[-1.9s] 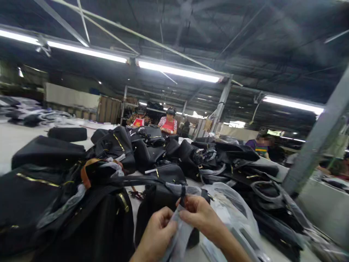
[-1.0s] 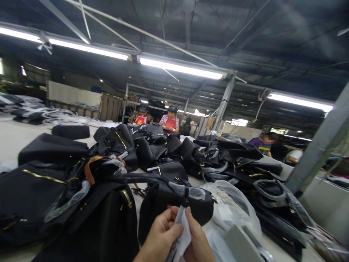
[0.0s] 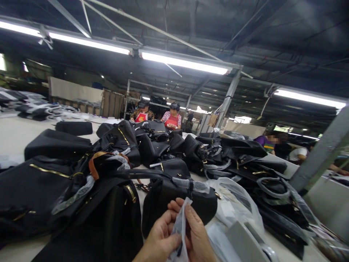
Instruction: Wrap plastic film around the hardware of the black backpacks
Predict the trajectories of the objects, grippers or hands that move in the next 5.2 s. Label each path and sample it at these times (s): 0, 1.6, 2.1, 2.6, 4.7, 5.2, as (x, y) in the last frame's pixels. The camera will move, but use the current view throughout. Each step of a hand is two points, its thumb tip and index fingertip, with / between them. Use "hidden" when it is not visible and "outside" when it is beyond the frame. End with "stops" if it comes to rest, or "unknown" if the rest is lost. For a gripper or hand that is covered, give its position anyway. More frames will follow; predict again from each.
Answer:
strip of plastic film: (181, 227) (180, 227) (183, 218) (185, 218) hidden hidden
right hand: (188, 203)/(179, 202) (185, 208)/(179, 208) (190, 207)/(183, 215) (190, 212)/(184, 216) outside unknown

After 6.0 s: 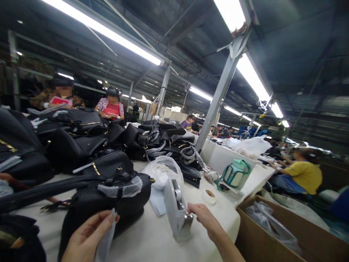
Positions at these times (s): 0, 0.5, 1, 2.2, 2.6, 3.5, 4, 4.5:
black backpack: (105, 202) (105, 202) (105, 202) (105, 202) (102, 209) (103, 211) (103, 210) (101, 209)
strip of plastic film: (107, 237) (105, 239) (107, 237) (111, 234) (110, 234) (108, 241) (111, 234) (105, 227)
piece of clear tape: hidden hidden hidden (119, 220) (112, 224) hidden hidden hidden
left hand: (115, 217)/(112, 215) (117, 215)/(114, 213) (116, 213)/(116, 221) (113, 219)/(114, 216) (113, 222)/(108, 224) (108, 223)/(106, 239) (111, 236)/(119, 227) (91, 245)/(104, 230)

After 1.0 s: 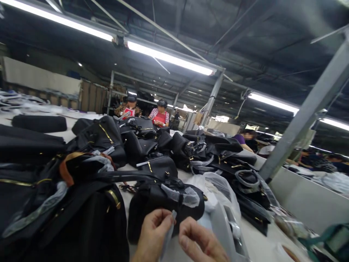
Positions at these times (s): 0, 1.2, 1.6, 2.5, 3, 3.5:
strip of plastic film: (168, 233) (169, 232) (170, 231) (169, 237) (170, 232) (167, 222)
left hand: (176, 215)/(174, 222) (173, 218)/(171, 215) (172, 221)/(167, 221) (169, 220)/(167, 234) (170, 233)/(177, 229) (160, 233)/(167, 225)

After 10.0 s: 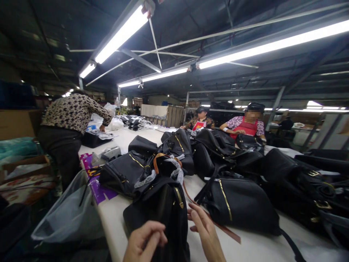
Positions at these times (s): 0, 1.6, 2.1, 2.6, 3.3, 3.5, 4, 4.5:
black backpack: (158, 211) (209, 210) (230, 216) (244, 243) (234, 237) (234, 236) (233, 249) (236, 251)
black backpack with gold zipper: (127, 175) (127, 175) (130, 183) (126, 178) stops

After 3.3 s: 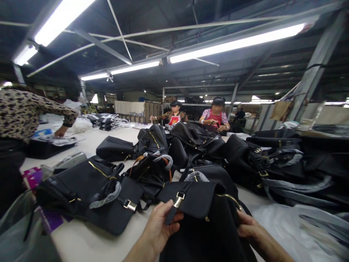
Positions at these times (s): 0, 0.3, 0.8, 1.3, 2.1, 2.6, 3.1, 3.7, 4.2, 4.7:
black backpack: (204, 222) (203, 222) (203, 236) (205, 236) (196, 203) (194, 209) (192, 214) (199, 232) (199, 236) (199, 235)
left hand: (174, 201)/(172, 204) (179, 206)/(174, 203) (183, 220)/(187, 229) outside (172, 207)/(177, 229) (165, 156)/(168, 160) (181, 204)/(180, 212) (181, 221)/(177, 228) (183, 238)/(186, 246) (182, 220)/(176, 241)
right hand: (238, 233)/(220, 215) (248, 217)/(245, 213) (201, 205)/(195, 193) (201, 209)/(192, 202) (205, 216)/(195, 213) unknown

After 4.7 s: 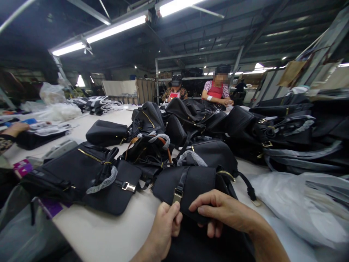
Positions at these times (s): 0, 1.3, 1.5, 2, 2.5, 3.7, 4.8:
black backpack: (199, 210) (205, 201) (206, 201) (207, 209) (209, 216) stops
left hand: (181, 200)/(176, 218) (177, 191)/(178, 184) (176, 193)/(177, 185) (179, 200)/(173, 193) (184, 200)/(173, 195) (184, 206)/(173, 197) (181, 199)/(172, 199)
right hand: (194, 211)/(188, 212) (191, 174)/(200, 155) (183, 177)/(185, 171) (191, 195)/(192, 185) (193, 194)/(188, 185) (194, 193)/(184, 187) (197, 194)/(187, 188)

